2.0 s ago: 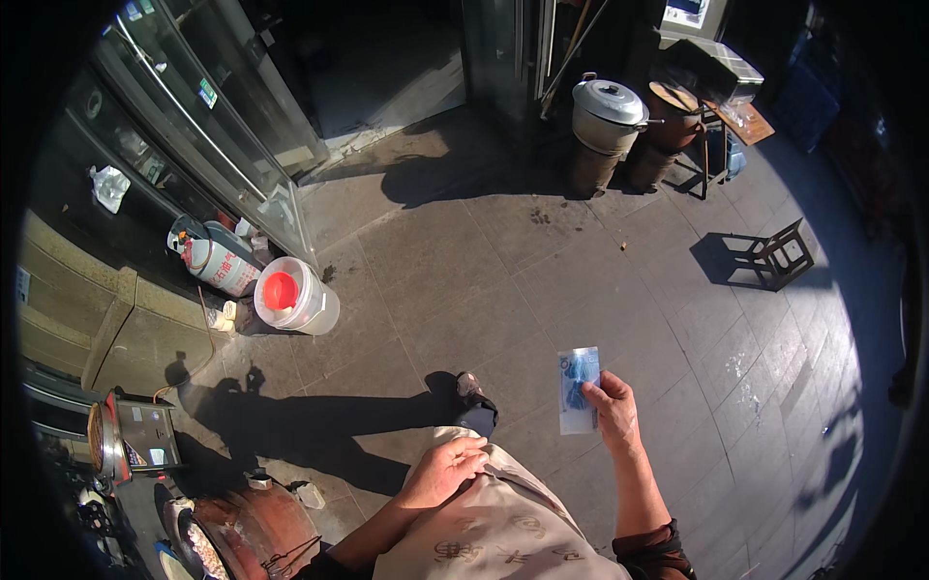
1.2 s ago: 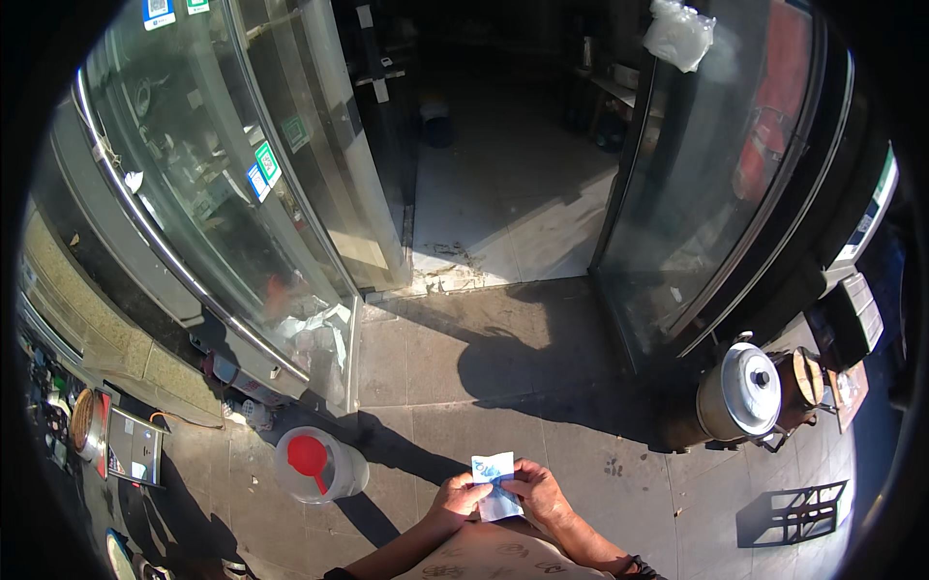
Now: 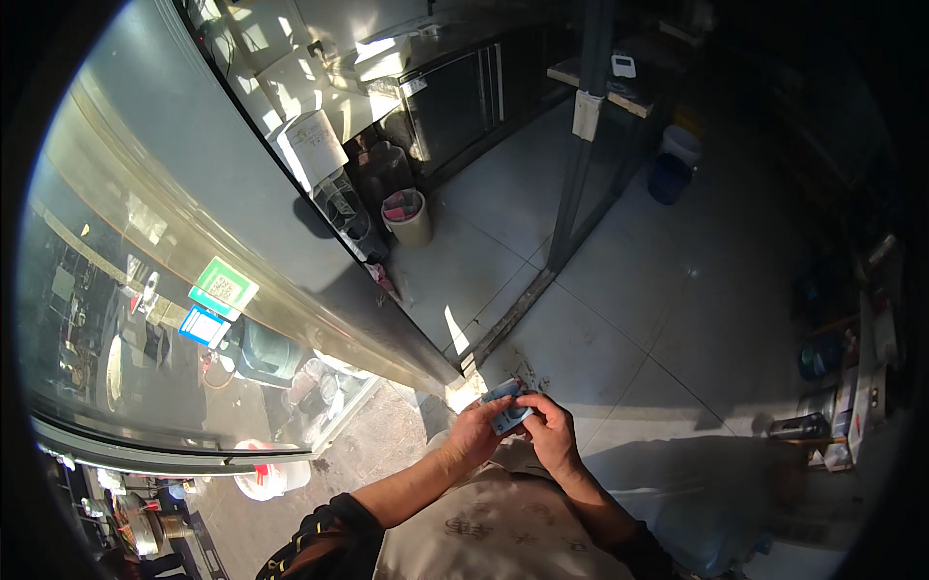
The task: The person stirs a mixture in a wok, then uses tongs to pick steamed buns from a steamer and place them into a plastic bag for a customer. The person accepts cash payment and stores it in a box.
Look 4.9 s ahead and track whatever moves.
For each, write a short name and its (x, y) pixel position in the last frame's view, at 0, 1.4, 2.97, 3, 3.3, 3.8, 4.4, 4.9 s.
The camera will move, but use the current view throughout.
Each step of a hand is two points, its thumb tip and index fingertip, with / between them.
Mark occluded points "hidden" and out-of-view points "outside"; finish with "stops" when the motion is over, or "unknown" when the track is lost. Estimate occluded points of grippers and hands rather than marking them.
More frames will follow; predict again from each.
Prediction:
blue banknote: (505, 406) (399, 204) (367, 66) (366, 66) (348, 72) (361, 89) (389, 103) (393, 110)
white plastic cash box lid: hidden (374, 47) (371, 34) (367, 33) (350, 51) stops
left hand: (504, 396)/(519, 385) (406, 196)/(410, 201) (376, 62)/(367, 61) (374, 61)/(365, 60) (354, 66)/(356, 71) (367, 82)/(367, 91) (394, 95)/(394, 104) (398, 101)/(399, 112)
right hand: (525, 416)/(516, 405) (439, 132)/(440, 135) (377, 22)/(382, 25) (368, 22)/(373, 25) (387, 41)/(390, 42) (405, 53)/(405, 53) (394, 71)/(388, 73) (395, 74)/(390, 75)

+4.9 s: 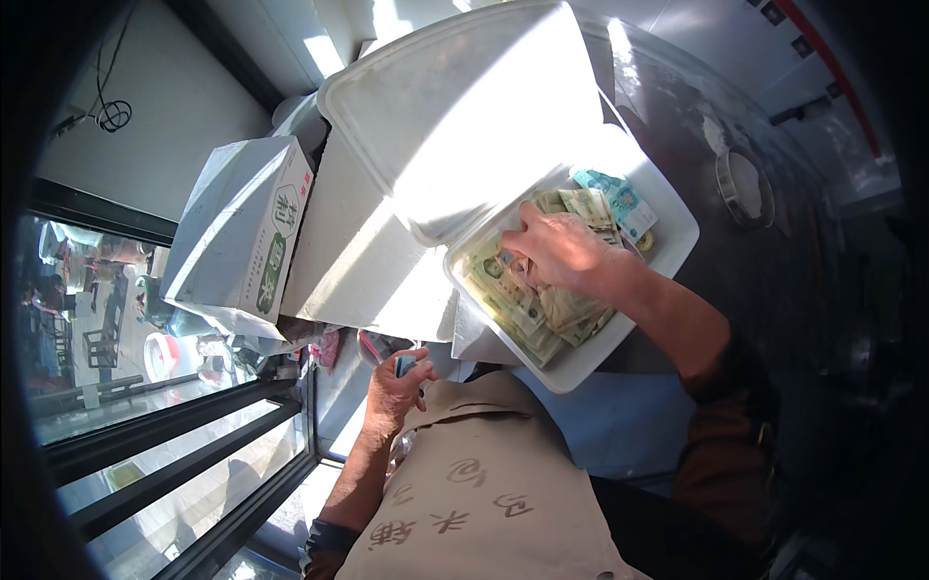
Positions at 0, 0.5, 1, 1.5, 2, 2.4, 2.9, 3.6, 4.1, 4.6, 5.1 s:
blue banknote: (405, 365) (378, 371) (372, 373) (432, 323) (473, 248) (416, 271) (392, 347) (379, 360) (381, 355) (386, 353) (382, 343)
purple five-yuan banknote: hidden (537, 267) (556, 250) (572, 211) (522, 253) (467, 264) (436, 343) (418, 356) (425, 350) (432, 349) (427, 340)
purple five-yuan banknote: hidden hidden hidden hidden (547, 315) (567, 255) (593, 263) stops
small pinkish-purple banknote: hidden hidden hidden hidden hidden hidden hidden hidden (525, 258) (520, 259) (520, 222)
left hand: (427, 363)/(426, 355) (400, 368)/(403, 358) (395, 369)/(398, 356) (468, 312)/(473, 292) (513, 231)/(519, 244) (458, 254)/(472, 260) (422, 340)/(423, 335) (408, 351)/(408, 349) (410, 353)/(409, 342) (415, 343)/(419, 346) (411, 339)/(417, 332)
right hand: (524, 267)/(517, 250) (554, 256)/(552, 249) (568, 198)/(570, 171) (576, 182)/(568, 156) (540, 242)/(542, 194) (591, 222)/(586, 176) (531, 258)/(518, 243) (539, 275)/(537, 259) (526, 237)/(526, 236) (528, 239)/(537, 240) (528, 199)/(532, 197)

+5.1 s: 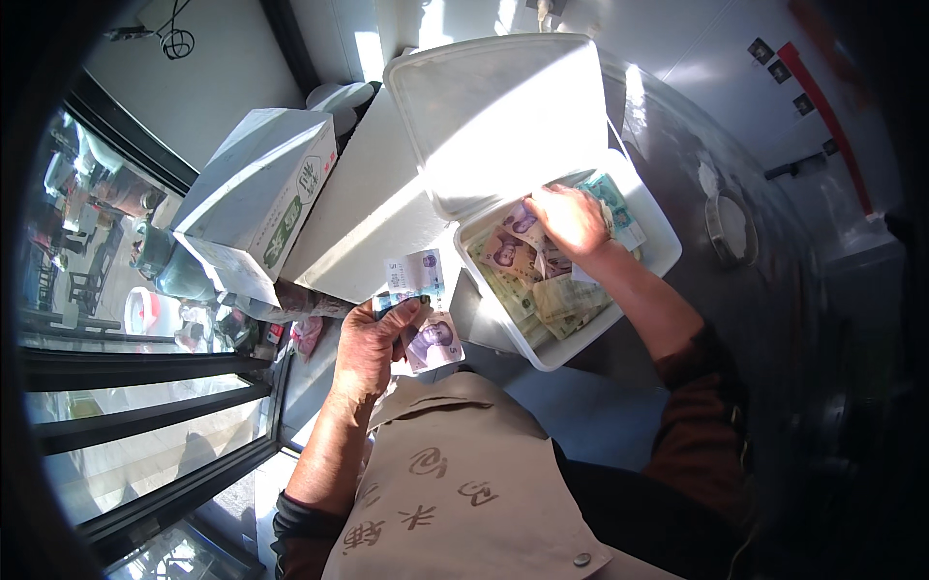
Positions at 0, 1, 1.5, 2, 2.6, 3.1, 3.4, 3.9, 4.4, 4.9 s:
blue banknote: (383, 302) (408, 306) (304, 377) (261, 460) (261, 425) (413, 254) (564, 212) (572, 264) stops
white plastic cash box lid: (498, 122) (498, 122) (498, 122) (498, 122) (512, 107) (497, 109) (497, 109) (497, 109) (497, 109) (497, 151)
purple five-yuan banknote: (424, 310) (452, 310) (335, 388) (277, 449) (280, 429) (465, 287) (630, 234) (425, 277) (254, 343) (261, 397)
small pinkish-purple banknote: (523, 223) (493, 257) (324, 324) (283, 428) (272, 386) (504, 204) (673, 212) (393, 229) (271, 327) (270, 375)
left hand: (410, 306)/(415, 303) (440, 299)/(443, 309) (322, 375)/(327, 358) (266, 448)/(269, 439) (271, 418)/(278, 414) (455, 267)/(473, 245) (593, 239)/(575, 218) (404, 260)/(422, 244) (238, 326)/(252, 323) (247, 374)/(258, 379)
right hand: (533, 203)/(537, 203) (503, 233)/(506, 240) (339, 305)/(343, 305) (269, 348)/(280, 340) (399, 112)/(398, 103) (527, 243)/(520, 208) (639, 247)/(638, 226) (440, 284)/(436, 263) (279, 206)/(296, 193) (491, 66)/(516, 66)

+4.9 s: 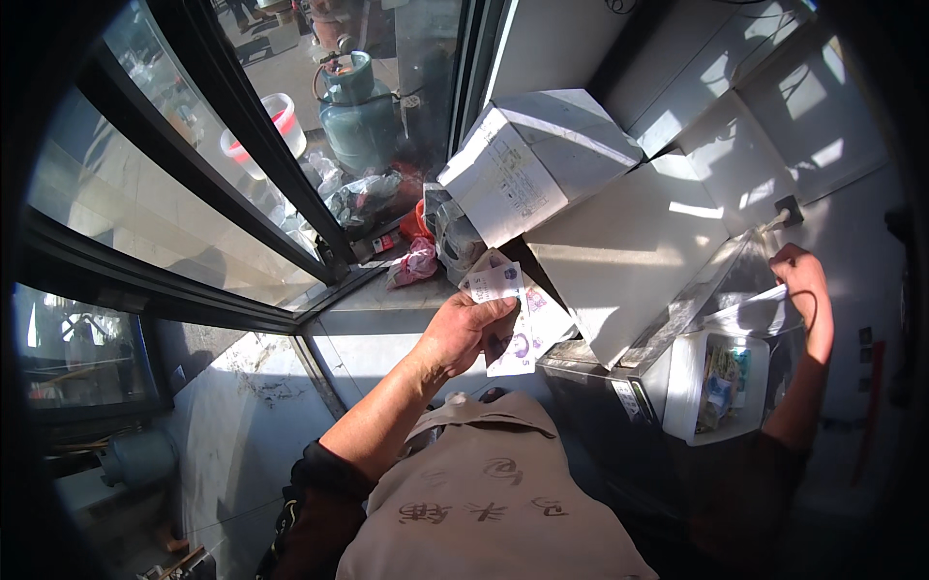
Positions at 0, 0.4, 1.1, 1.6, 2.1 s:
white plastic cash box lid: (755, 309) (736, 380) hidden hidden hidden
purple five-yuan banknote: (504, 319) (428, 331) (346, 332) (194, 381) (151, 407)
small pinkish-purple banknote: (540, 312) (467, 328) hidden hidden hidden
left hand: (513, 291)/(514, 303) (432, 313)/(444, 310) (297, 458)/(306, 455) (245, 460)/(244, 447) (184, 484)/(185, 470)
right hand: (777, 262)/(782, 271) (590, 322)/(589, 315) (332, 302)/(328, 293) (183, 373)/(186, 371) (142, 396)/(144, 395)

